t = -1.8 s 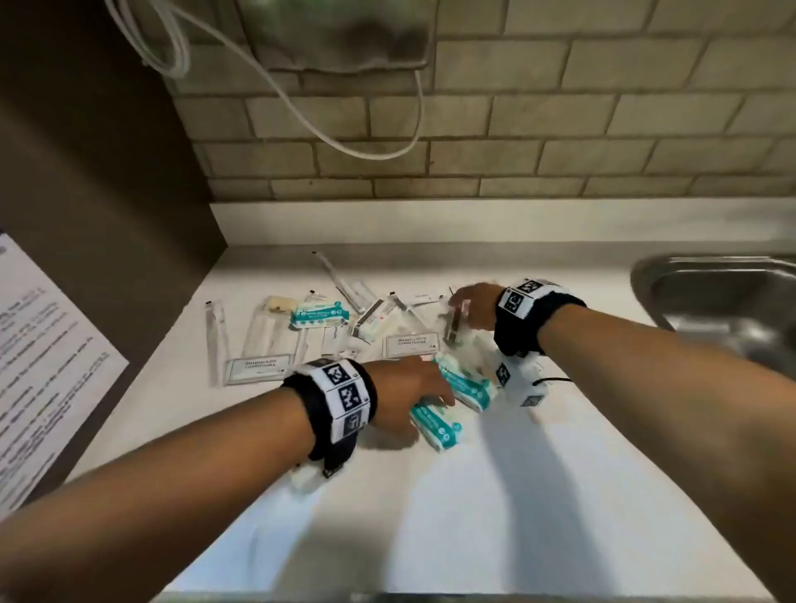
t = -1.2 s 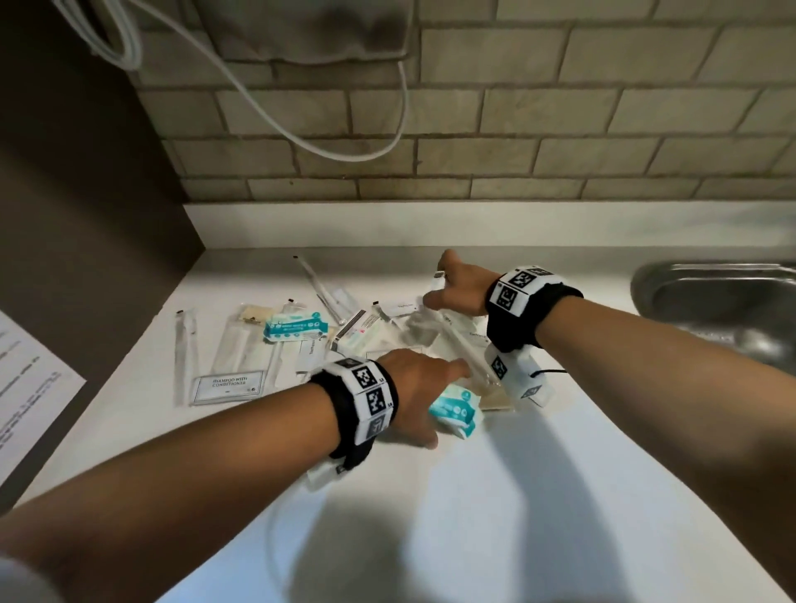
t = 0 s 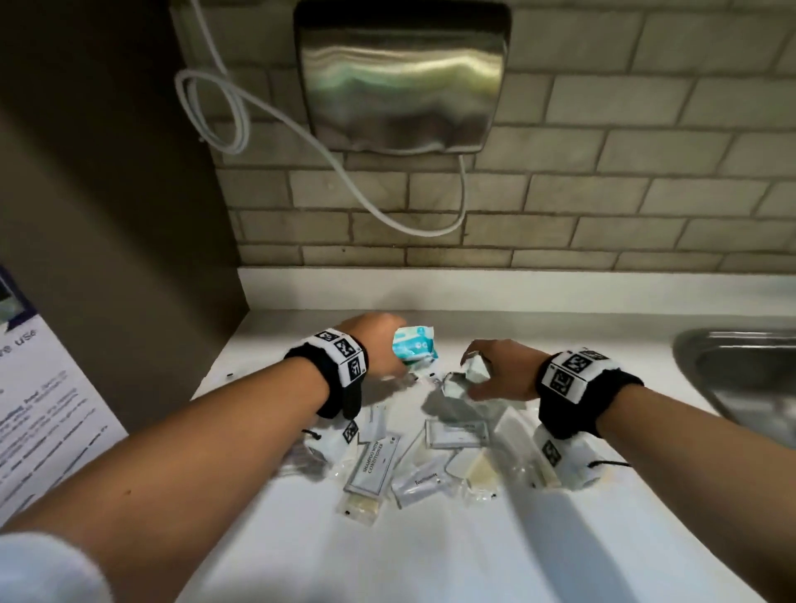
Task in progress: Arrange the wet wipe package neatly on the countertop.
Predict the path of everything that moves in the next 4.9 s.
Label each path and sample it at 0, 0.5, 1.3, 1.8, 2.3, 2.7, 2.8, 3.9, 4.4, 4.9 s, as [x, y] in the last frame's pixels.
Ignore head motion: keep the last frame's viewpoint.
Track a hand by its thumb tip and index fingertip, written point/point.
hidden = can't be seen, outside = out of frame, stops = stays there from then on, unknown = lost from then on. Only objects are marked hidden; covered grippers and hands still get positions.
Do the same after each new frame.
teal wet wipe pack: [414, 343] [574, 352] [604, 345] [590, 348] [599, 347] [604, 346] [613, 347] [594, 325] [597, 344] [613, 363]
teal wet wipe pack: hidden hidden [638, 426] [633, 420] [588, 425] [594, 411] [606, 408] [627, 433] stops
teal wet wipe pack: hidden hidden hidden hidden hidden hidden hidden [662, 447] [649, 452] [657, 465]
left hand: [407, 376]/[399, 350] [567, 379]/[557, 349] [597, 373]/[582, 336] [579, 375]/[568, 342] [599, 372]/[583, 342] [608, 371]/[592, 339] [617, 373]/[597, 342] [606, 345]/[577, 316] [586, 345]/[577, 335] [605, 369]/[591, 345]
right hand: [464, 387]/[463, 360] [628, 395]/[628, 362] [671, 408]/[651, 381] [677, 444]/[670, 416] [635, 433]/[611, 396] [636, 420]/[616, 386] [648, 415]/[630, 385] [651, 411]/[637, 404] [648, 431]/[616, 425] [631, 399]/[610, 359]

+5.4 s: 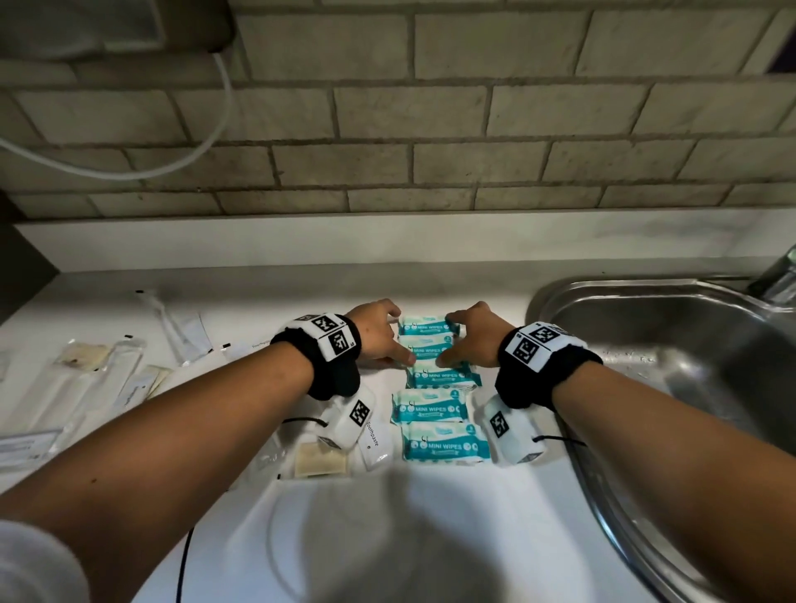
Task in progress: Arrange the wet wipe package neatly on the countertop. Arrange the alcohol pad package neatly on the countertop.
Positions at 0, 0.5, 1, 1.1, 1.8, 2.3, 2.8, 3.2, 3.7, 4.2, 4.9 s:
teal wet wipe pack: [430, 405] [430, 405] [430, 405] [430, 405] [430, 405] [430, 405] [424, 451] [428, 445] [419, 419] hidden hidden
teal wet wipe pack: [444, 443] [444, 443] [444, 443] [444, 443] [444, 443] [444, 443] [431, 440] [423, 433] [420, 421] hidden hidden
small white sachet: [376, 445] [376, 445] [376, 445] [376, 445] [376, 445] [376, 445] [376, 445] [376, 445] [376, 445] [366, 440] [333, 390]
left hand: [417, 359]/[399, 313] [414, 348]/[409, 310] [417, 344]/[410, 309] [417, 343]/[409, 311] [416, 331]/[417, 308] [414, 332]/[417, 308] [412, 387]/[418, 376] [406, 387]/[421, 381] [412, 384]/[414, 373] [345, 345]/[347, 332] [329, 390]/[321, 377]
right hand: [438, 359]/[450, 319] [432, 349]/[444, 315] [429, 345]/[442, 325] [431, 347]/[442, 324] [431, 363]/[424, 342] [440, 358]/[429, 347] [437, 471]/[416, 413] [435, 463]/[412, 419] [432, 446]/[417, 405] [366, 443]/[367, 407] [363, 451]/[365, 418]

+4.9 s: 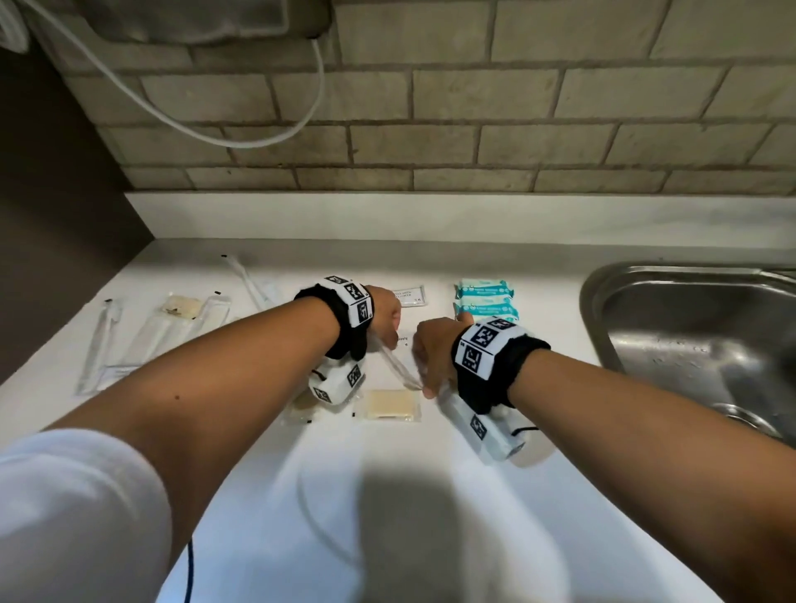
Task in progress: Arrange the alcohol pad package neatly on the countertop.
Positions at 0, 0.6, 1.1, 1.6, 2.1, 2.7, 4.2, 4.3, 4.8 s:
bunch of small white sachets: [388, 336] [305, 277] [225, 302] [184, 327] [200, 319] hidden [99, 256] [95, 258] [171, 262]
small white sachet: [403, 344] [380, 312] [307, 356] [227, 404] [226, 306] [259, 285] hidden hidden hidden
left hand: [396, 347]/[387, 336] [308, 277]/[312, 270] [204, 300]/[218, 292] [176, 331]/[179, 326] [200, 329]/[204, 323] [231, 352]/[242, 330] [72, 246]/[100, 225] [95, 253]/[111, 219] [152, 270]/[172, 230]
right hand: [428, 400]/[428, 374] [399, 325]/[387, 311] [280, 386]/[264, 383] [233, 412]/[231, 383] [225, 331]/[239, 317] [236, 305]/[279, 293] [115, 238]/[121, 225] [106, 245]/[111, 233] [190, 294]/[197, 254]

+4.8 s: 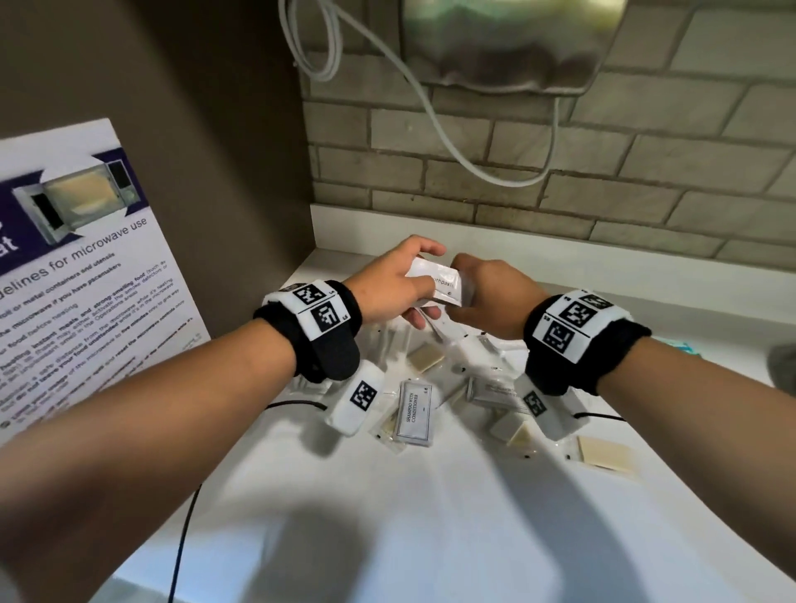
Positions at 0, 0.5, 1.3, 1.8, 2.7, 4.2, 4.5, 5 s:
bunch of small white sachets: [435, 281] [475, 276] [458, 287] [442, 297] [517, 398] [595, 486] [630, 419] [610, 378]
left hand: [428, 286]/[443, 251] [468, 276]/[471, 263] [448, 285]/[455, 274] [432, 298]/[439, 286] [497, 393]/[518, 381] [564, 471]/[571, 469] [602, 409]/[602, 391] [585, 371]/[580, 357]
right hand: [445, 313]/[451, 276] [518, 393]/[525, 344] [490, 336]/[488, 326] [494, 312]/[508, 310] [523, 422]/[526, 398] [616, 494]/[601, 475] [652, 426]/[646, 414] [642, 392]/[639, 389]

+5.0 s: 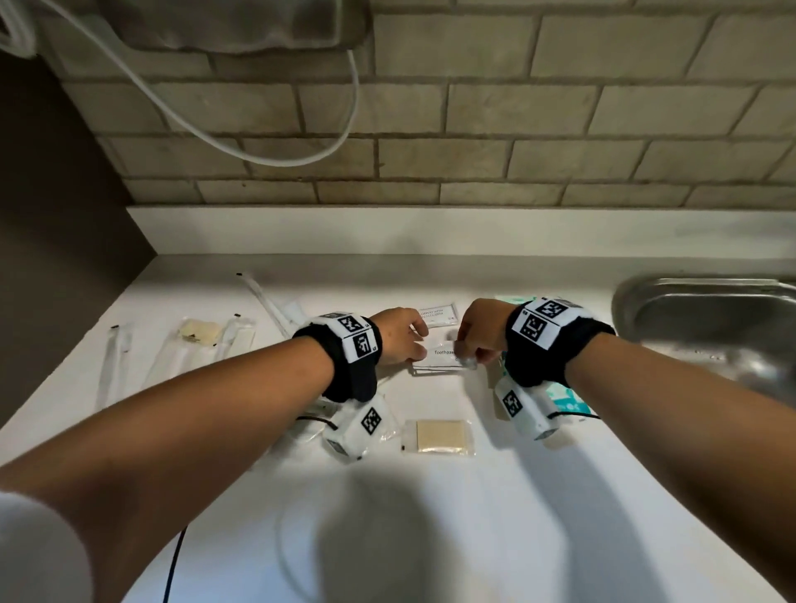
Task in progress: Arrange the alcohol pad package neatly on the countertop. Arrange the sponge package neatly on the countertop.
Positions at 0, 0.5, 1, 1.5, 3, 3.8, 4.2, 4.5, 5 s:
yellow sponge in clear wrapper: [442, 435] [442, 435] [442, 435] [442, 435] [400, 422] [191, 331] [127, 340] [157, 366] [119, 342]
yellow sponge in clear wrapper: [350, 438] [350, 438] [350, 438] [350, 438] [358, 422] [175, 341] hidden hidden hidden
shampoo sachet with printed border: [247, 435] [247, 435] [247, 435] [247, 435] [247, 435] [247, 435] [247, 435] [241, 451] [164, 438]
left hand: [425, 351]/[425, 334] [435, 367]/[429, 340] [432, 379]/[433, 350] [430, 377]/[435, 340] [362, 447]/[357, 411] [175, 306]/[195, 320] [83, 337]/[113, 325] [114, 363]/[147, 345] [75, 341]/[112, 317]
right hand: [474, 364]/[471, 361] [452, 364]/[456, 351] [452, 374]/[452, 354] [451, 377]/[452, 353] [396, 456]/[385, 402] [200, 352]/[178, 305] [210, 424]/[195, 396] [238, 473]/[217, 442] [157, 408]/[164, 392]

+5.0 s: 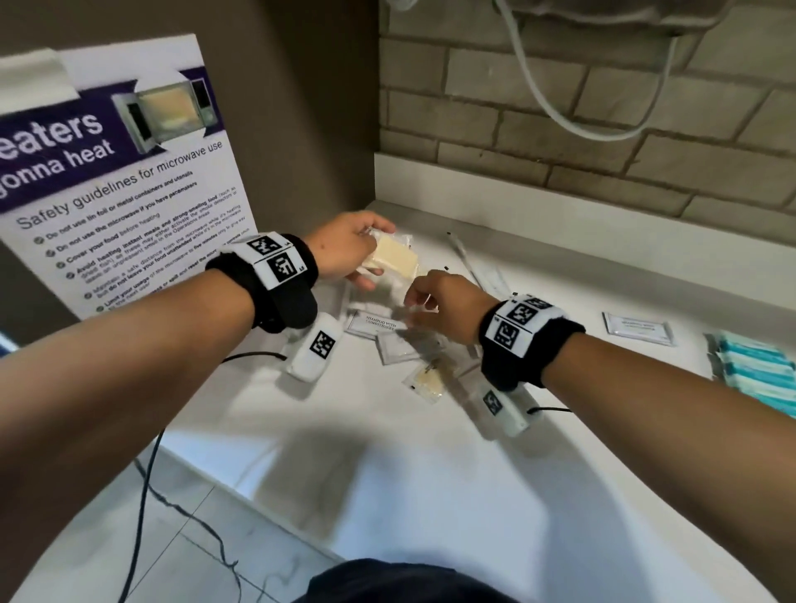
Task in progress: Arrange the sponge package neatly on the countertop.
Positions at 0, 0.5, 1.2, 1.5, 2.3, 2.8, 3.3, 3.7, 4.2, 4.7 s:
yellow sponge in clear wrapper: [393, 256] [416, 257] [409, 266] [417, 254] [397, 246] [368, 219] [366, 242] [369, 237] [542, 357] [659, 471]
yellow sponge in clear wrapper: [428, 382] [423, 387] [462, 302] [467, 304] [417, 271] [379, 239] hidden hidden hidden hidden
yellow sponge in clear wrapper: [414, 272] [414, 272] [414, 272] [414, 272] [414, 272] [414, 272] [410, 277] [406, 282] [559, 369] [678, 496]
left hand: [371, 244]/[396, 234] [396, 239]/[416, 230] [388, 253]/[414, 241] [397, 237]/[417, 225] [378, 235]/[403, 220] [372, 215]/[376, 198] [354, 231]/[357, 216] [358, 225]/[361, 209] [553, 323]/[576, 314] [681, 465]/[705, 451]
right hand: [408, 320]/[411, 309] [434, 394]/[421, 384] [462, 283]/[456, 294] [468, 308]/[473, 309] [421, 288]/[435, 270] [370, 230]/[388, 207] [403, 278]/[413, 266] [406, 276]/[408, 276] [560, 373]/[565, 338] [698, 504]/[698, 448]

